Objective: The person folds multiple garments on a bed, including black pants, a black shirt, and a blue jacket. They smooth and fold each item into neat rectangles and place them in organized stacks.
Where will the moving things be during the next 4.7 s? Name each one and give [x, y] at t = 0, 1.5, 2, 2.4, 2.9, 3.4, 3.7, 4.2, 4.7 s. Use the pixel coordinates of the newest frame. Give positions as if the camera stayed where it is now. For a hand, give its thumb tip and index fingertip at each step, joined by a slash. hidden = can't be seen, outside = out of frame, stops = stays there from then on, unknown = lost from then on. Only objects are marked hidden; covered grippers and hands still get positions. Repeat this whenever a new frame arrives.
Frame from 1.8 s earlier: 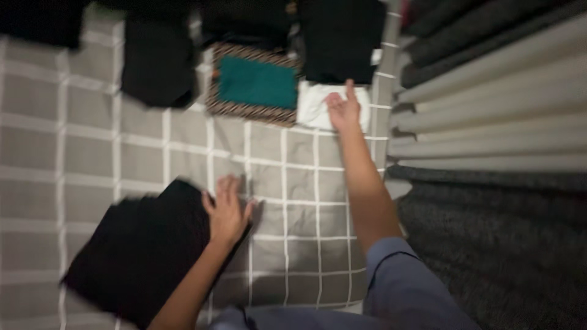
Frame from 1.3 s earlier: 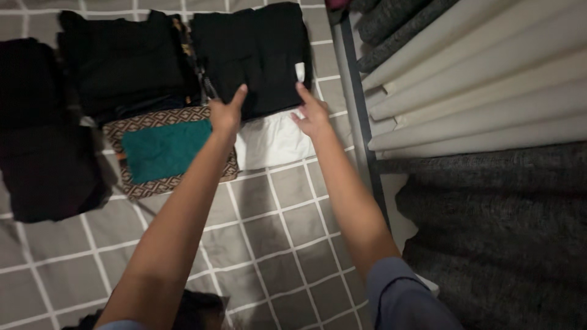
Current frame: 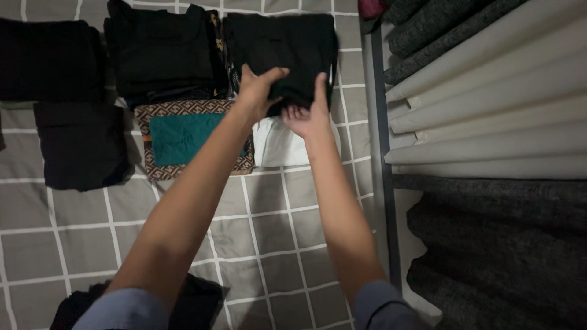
folded black pants: [188, 303] [188, 303] [188, 303] outside outside stops
folded black garment with white tag: [283, 57] outside outside outside outside outside stops
left hand: [284, 76]/[261, 65] outside outside outside outside outside outside outside outside
right hand: [322, 82]/[297, 101] outside outside outside outside outside/[63, 329] outside outside outside

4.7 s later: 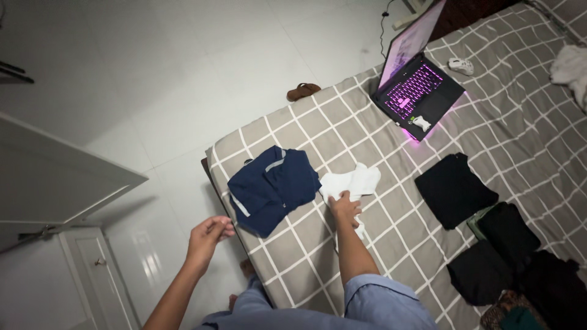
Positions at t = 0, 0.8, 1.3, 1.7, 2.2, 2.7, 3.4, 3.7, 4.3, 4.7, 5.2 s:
folded black pants: [378, 300] [378, 300] [378, 300] [378, 300] [388, 305] outside [487, 319] [488, 322] [472, 315] [491, 327] [491, 327]
folded black garment with white tag: [391, 324] [391, 324] [391, 324] [352, 303] [385, 319] outside [475, 329] outside [467, 329] outside outside
white socks: [350, 188] [278, 294] outside outside outside outside hidden hidden hidden hidden hidden
left hand: [222, 219]/[229, 220] [268, 262]/[271, 258] outside/[337, 319] [292, 309]/[277, 270] [308, 317]/[305, 307] [434, 327]/[439, 308] [446, 298]/[430, 283] [437, 302]/[425, 278] [435, 296]/[426, 271] [372, 265]/[364, 258] [255, 221]/[233, 228]
right hand: [329, 198]/[343, 194] [264, 282]/[271, 278] outside [345, 320]/[351, 324] [370, 324]/[371, 308] outside outside/[432, 320] outside outside [435, 318]/[440, 319] [318, 234]/[332, 219]

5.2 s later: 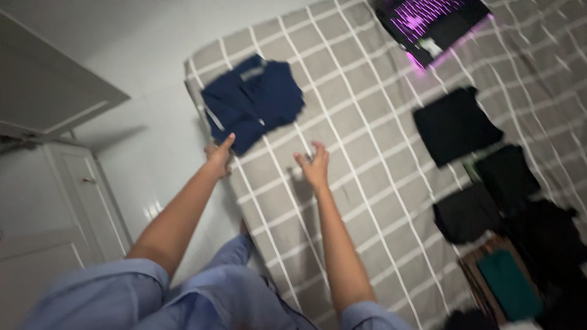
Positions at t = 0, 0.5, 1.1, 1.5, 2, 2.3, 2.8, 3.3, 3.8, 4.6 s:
folded navy blue jacket: [252, 101] [207, 111] [278, 141] [405, 188] [415, 195] [420, 188] stops
left hand: [232, 139]/[213, 148] [190, 133]/[196, 141] [250, 143]/[248, 125] [380, 179]/[382, 162] [390, 181]/[380, 165] [392, 179]/[380, 171] [422, 179]/[422, 176] [482, 190]/[456, 214] [462, 175]/[424, 208] [453, 171]/[410, 199]
right hand: [295, 155]/[314, 142] [239, 97]/[254, 96] [305, 170]/[308, 162] [406, 230]/[422, 224] [408, 243]/[423, 239] [408, 251]/[424, 245] [443, 242]/[443, 237] [540, 287]/[501, 286] [562, 303]/[501, 303] [576, 315]/[522, 321]

